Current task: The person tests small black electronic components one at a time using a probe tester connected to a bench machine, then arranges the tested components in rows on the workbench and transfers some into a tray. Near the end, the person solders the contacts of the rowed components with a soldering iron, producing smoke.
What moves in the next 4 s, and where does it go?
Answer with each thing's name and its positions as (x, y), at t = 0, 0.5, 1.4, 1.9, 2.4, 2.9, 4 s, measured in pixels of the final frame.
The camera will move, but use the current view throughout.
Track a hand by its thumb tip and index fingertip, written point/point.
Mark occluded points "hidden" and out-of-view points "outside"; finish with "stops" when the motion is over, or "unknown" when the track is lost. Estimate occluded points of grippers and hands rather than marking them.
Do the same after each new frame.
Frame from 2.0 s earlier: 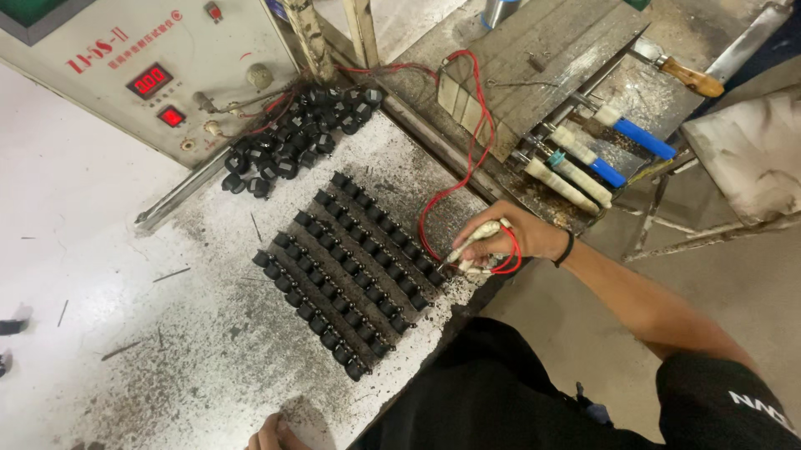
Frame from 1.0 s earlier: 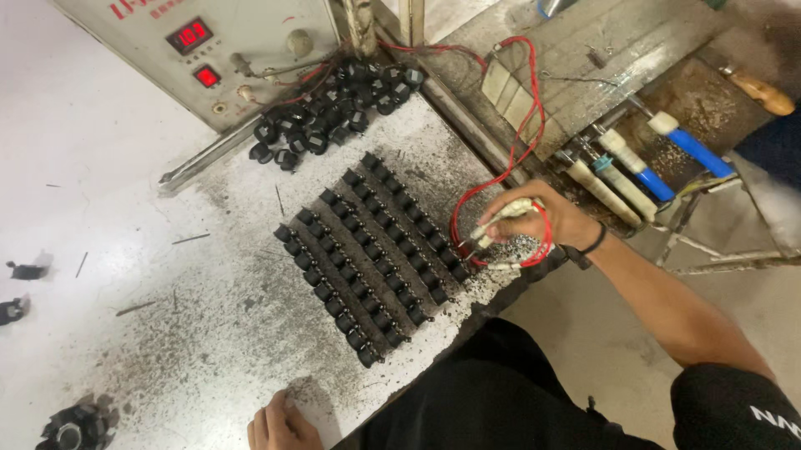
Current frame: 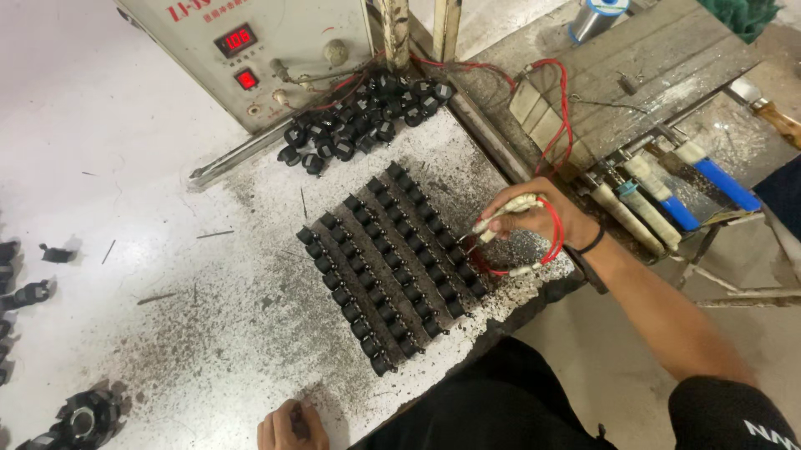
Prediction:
white test probe with red leads: (507, 210) (496, 196) (469, 170) (460, 154) (451, 137) (440, 125) (426, 142)
right hand: (493, 227)/(484, 219) (483, 214)/(474, 207) (457, 185)/(449, 179) (445, 167)/(439, 162) (435, 152)/(430, 148) (422, 141)/(416, 136) (410, 164)/(408, 155)

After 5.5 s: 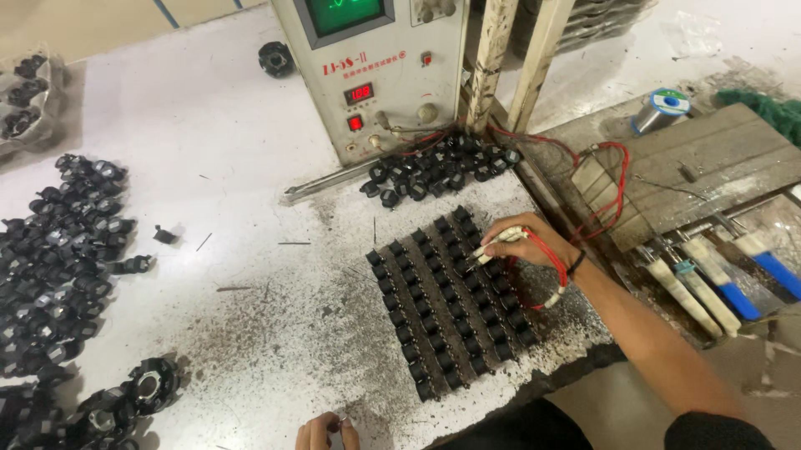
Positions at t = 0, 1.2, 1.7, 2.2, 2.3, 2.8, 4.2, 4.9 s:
white test probe with red leads: (503, 238) (524, 273) (540, 296) (546, 307) (553, 315) (556, 339) (516, 317) (509, 303)
left hand: (343, 412)/(334, 416) (323, 423)/(324, 406) (320, 428)/(322, 406) (325, 421)/(326, 399) (323, 425)/(325, 403) (325, 427)/(326, 405) (329, 421)/(329, 403) (328, 430)/(329, 405)
right hand: (485, 252)/(481, 246) (512, 291)/(508, 280) (524, 314)/(519, 301) (525, 323)/(521, 311) (538, 335)/(532, 320) (533, 360)/(529, 342) (499, 341)/(496, 327) (493, 327)/(490, 313)

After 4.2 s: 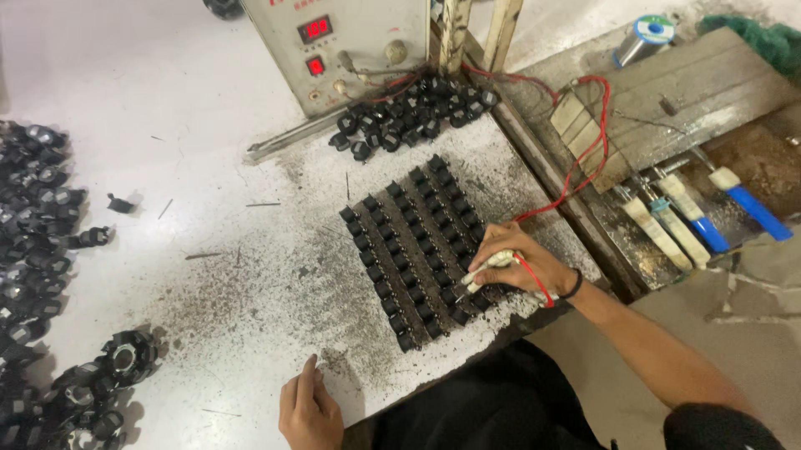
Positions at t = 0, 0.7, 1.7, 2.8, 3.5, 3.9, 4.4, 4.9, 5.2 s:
white test probe with red leads: (493, 262) (486, 249) (468, 218) (454, 174) (438, 154) (434, 156) (408, 170) (416, 183) (431, 191)
left hand: (314, 374)/(312, 358) (313, 383)/(313, 360) (320, 378)/(318, 364) (329, 377)/(323, 377) stops
right hand: (477, 287)/(474, 273) (471, 273)/(468, 261) (454, 238)/(452, 226) (438, 196)/(436, 183) (425, 175)/(422, 161) (419, 174)/(416, 161) (394, 189)/(391, 175) (403, 201)/(401, 188) (416, 214)/(412, 200)

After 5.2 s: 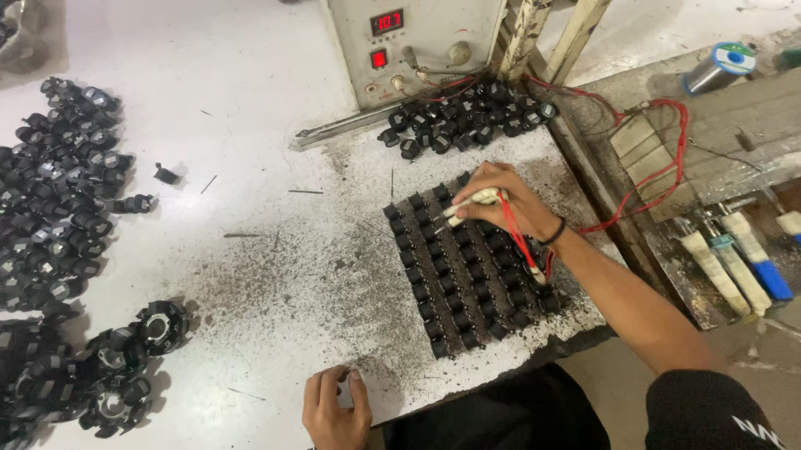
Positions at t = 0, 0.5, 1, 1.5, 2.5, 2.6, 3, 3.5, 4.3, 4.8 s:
white test probe with red leads: (476, 199) (485, 221) (492, 237) (504, 255) (510, 285) (525, 297) (511, 297) (522, 323) (491, 331) (480, 307)
right hand: (458, 220)/(455, 206) (465, 241)/(464, 226) (472, 259)/(470, 243) (480, 276)/(478, 260) (490, 309)/(489, 290) (499, 320)/(497, 300) (489, 321)/(487, 303) (501, 347)/(498, 328) (472, 357)/(467, 339) (464, 334)/(461, 316)

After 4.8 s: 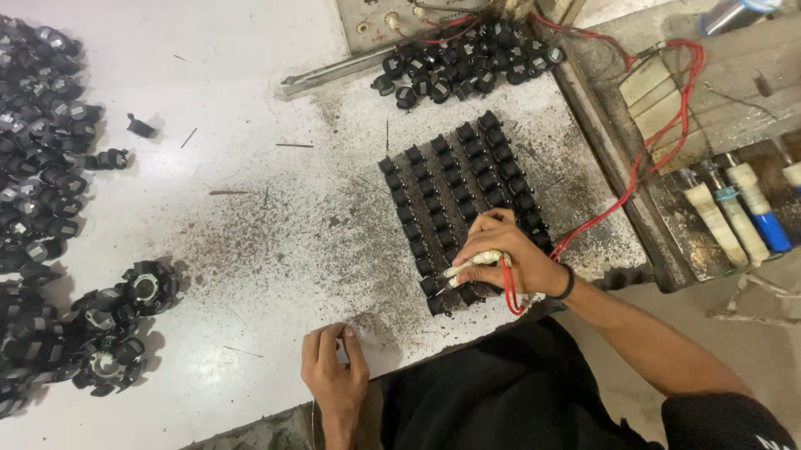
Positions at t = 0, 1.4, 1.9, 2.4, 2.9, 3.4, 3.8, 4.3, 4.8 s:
white test probe with red leads: (477, 261) (456, 200) (454, 184) (443, 164) (440, 147) (443, 132) (431, 135) hidden hidden
long thin wire: hidden hidden hidden hidden hidden hidden hidden (350, 314) (315, 366)
left hand: (346, 328)/(346, 328) (346, 326)/(346, 325) (349, 327)/(348, 325) (347, 325)/(346, 323) (349, 326)/(348, 325) (347, 325)/(346, 321) (340, 326)/(337, 317) (358, 321)/(344, 290) (330, 366)/(317, 352)
right hand: (460, 288)/(457, 271) (442, 225)/(439, 212) (440, 212)/(437, 196) (430, 186)/(429, 172) (427, 171)/(425, 156) (426, 159)/(425, 144) (416, 155)/(414, 141) (511, 132)/(492, 107) (329, 357)/(320, 355)

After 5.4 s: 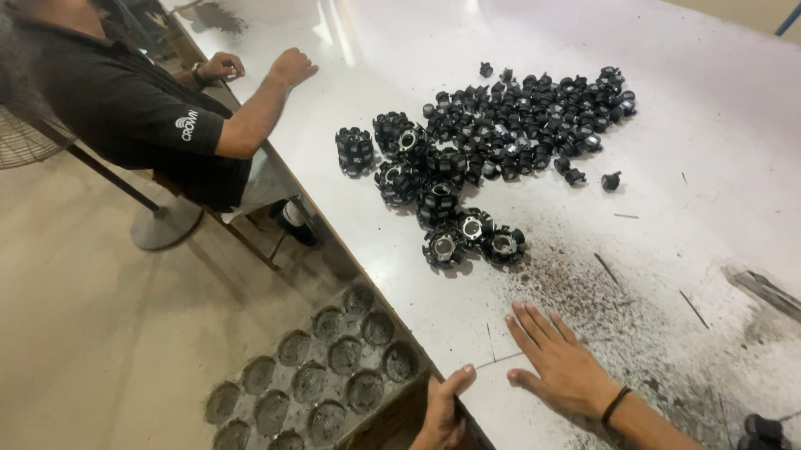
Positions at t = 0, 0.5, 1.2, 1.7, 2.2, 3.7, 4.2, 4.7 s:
clear plastic tray with round cups: hidden hidden hidden (248, 293) (532, 330) stops
bunch of small black components: outside outside outside outside (761, 419) (739, 340) stops
bunch of small black components: outside outside outside outside outside (656, 373) (647, 370) (647, 370)
bunch of small black components: outside outside outside outside outside outside (598, 414) (571, 421)
bunch of small black components: outside outside outside outside outside outside outside (656, 269)
left hand: (465, 370)/(455, 355) (457, 368)/(443, 355) (426, 347)/(410, 340) (326, 378)/(320, 343) (754, 440)/(744, 402) outside outside/(609, 419) outside
right hand: (514, 369)/(516, 313) (508, 378)/(513, 318) (503, 374)/(509, 318) outside/(672, 422) (738, 446)/(707, 421) (692, 413)/(648, 382) outside (719, 394)/(668, 375)

